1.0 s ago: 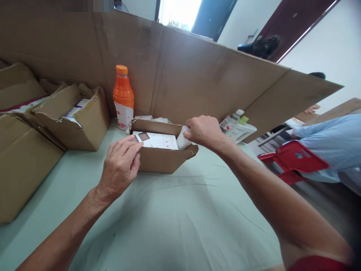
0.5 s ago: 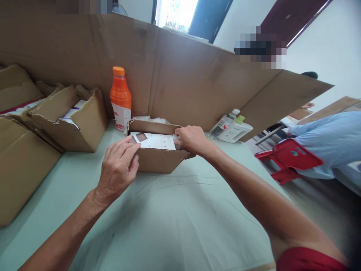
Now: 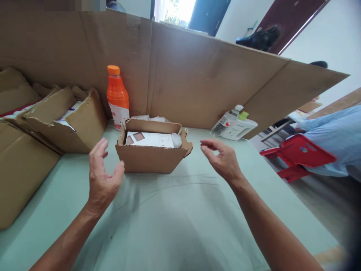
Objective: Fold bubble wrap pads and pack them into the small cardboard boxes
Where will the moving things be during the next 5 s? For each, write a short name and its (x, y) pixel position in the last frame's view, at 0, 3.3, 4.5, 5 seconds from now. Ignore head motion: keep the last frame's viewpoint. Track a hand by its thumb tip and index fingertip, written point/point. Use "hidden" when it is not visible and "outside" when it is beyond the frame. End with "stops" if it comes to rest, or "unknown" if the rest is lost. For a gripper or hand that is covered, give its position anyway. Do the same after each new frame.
small cardboard box with purple tissue packs: (71, 121) (61, 124) (146, 174) (139, 173)
left hand: (125, 162)/(111, 141) (68, 130)/(67, 111) (116, 199)/(103, 183) unknown
right hand: (199, 146)/(195, 141) (194, 198)/(193, 189) (172, 197)/(172, 189) (157, 131)/(156, 128)

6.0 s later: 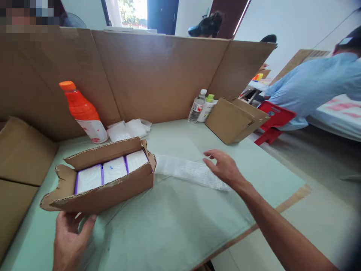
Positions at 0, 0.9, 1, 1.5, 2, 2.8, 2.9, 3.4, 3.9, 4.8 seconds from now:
small cardboard box with purple tissue packs: (104, 179) (112, 151) stops
long bubble wrap sheet: (191, 171) (191, 171) (190, 172) (162, 199) (145, 200) (136, 209) (134, 211) (110, 221) (113, 219) (115, 232)
left hand: (95, 211)/(77, 203) (103, 186)/(90, 178) (99, 203)/(88, 194) (120, 220)/(111, 205) (112, 225)/(111, 215) (115, 234)/(120, 224) (119, 233)/(122, 222) (99, 223)/(95, 205) (95, 226)/(102, 218) (89, 246)/(92, 236)
right hand: (202, 160)/(200, 157) (154, 162)/(153, 155) (156, 171)/(156, 164) (134, 237)/(132, 231) (138, 220)/(132, 213) (175, 181)/(176, 172) (170, 185)/(170, 173) (121, 212)/(116, 207) (128, 213)/(123, 210) (141, 216)/(135, 205)

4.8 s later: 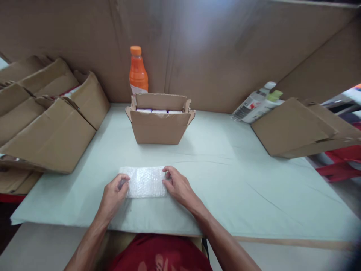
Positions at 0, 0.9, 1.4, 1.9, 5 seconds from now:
long bubble wrap sheet: (144, 182) (163, 93) (162, 101) (162, 108) hidden
left hand: (127, 182)/(128, 178) (145, 100)/(149, 94) unknown
right hand: (165, 181)/(163, 172) (190, 103)/(182, 102) unknown

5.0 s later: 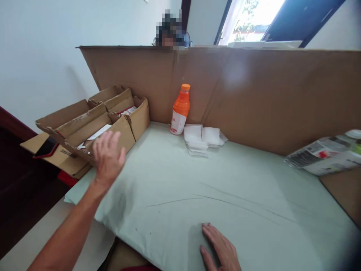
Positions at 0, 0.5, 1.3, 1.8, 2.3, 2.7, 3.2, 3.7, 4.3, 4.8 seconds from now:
small cardboard box with white carton: (103, 139) (114, 147) (177, 187) (177, 162) (177, 163) (178, 158) (180, 159) (170, 156) (174, 153) (176, 155)
long bubble wrap sheet: (211, 135) (211, 135) (211, 135) (211, 135) (230, 133) (238, 182) (229, 208) stops
short bubble wrap sheet: hidden hidden hidden hidden (222, 136) (222, 136) (222, 136) (220, 136) (264, 187) (266, 198)
left hand: (125, 151)/(122, 136) (114, 149)/(123, 139) (160, 195)/(155, 182) (169, 174)/(160, 165) (168, 175)/(160, 165) (167, 173)/(161, 160) (167, 174)/(161, 162) (164, 171)/(155, 161) (165, 170)/(156, 156) (186, 217)/(196, 206)

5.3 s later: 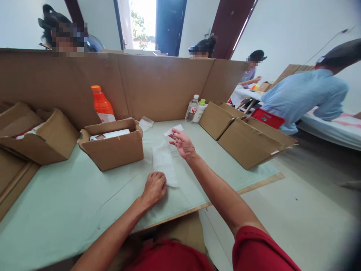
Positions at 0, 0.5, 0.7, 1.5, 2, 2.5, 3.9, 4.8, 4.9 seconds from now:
long bubble wrap sheet: (164, 166) (166, 182) (165, 182) (165, 183) (166, 183) (165, 171) (162, 176) (159, 174) (157, 177)
short bubble wrap sheet: (174, 133) (174, 136) (168, 140) (154, 163) (159, 165) hidden hidden hidden hidden
left hand: (162, 186)/(165, 186) (165, 205)/(169, 205) (165, 207)/(169, 206) (164, 208)/(169, 208) (163, 207)/(168, 208) (161, 176)/(164, 176) (157, 189)/(160, 178) (151, 184)/(145, 177) (153, 186)/(148, 179)
right hand: (174, 135)/(171, 131) (178, 132)/(172, 123) (177, 142)/(170, 131) (171, 180)/(167, 174) (167, 178)/(165, 176) (182, 167)/(178, 165) (170, 185)/(164, 182) (165, 182)/(161, 176) (164, 184)/(161, 177)

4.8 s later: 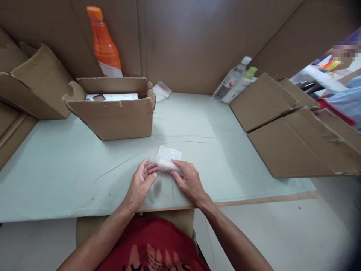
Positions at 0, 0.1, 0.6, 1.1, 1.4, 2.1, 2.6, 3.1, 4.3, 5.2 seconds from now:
small cardboard box with white carton: (114, 108) (114, 108) (114, 108) (114, 108) (114, 108) (114, 108) (114, 108) (114, 108) (173, 128) (249, 110)
long bubble wrap sheet: (168, 160) (165, 163) (155, 179) (156, 181) (156, 179) (150, 88) (144, 94) (141, 95) (141, 95) hidden
left hand: (156, 170)/(150, 159) (158, 173)/(153, 161) (156, 181)/(150, 163) (156, 189)/(153, 164) (151, 189)/(153, 162) (92, 109)/(70, 78) (92, 111)/(71, 81) (89, 115)/(51, 83) (157, 139)/(149, 135) (232, 123)/(233, 110)
right hand: (173, 170)/(169, 162) (171, 172)/(169, 163) (165, 183)/(165, 171) (162, 185)/(162, 170) (158, 185)/(160, 181) (155, 84)/(159, 83) (146, 95)/(150, 94) (153, 84)/(153, 88) (190, 156)/(202, 132) (236, 135)/(250, 129)

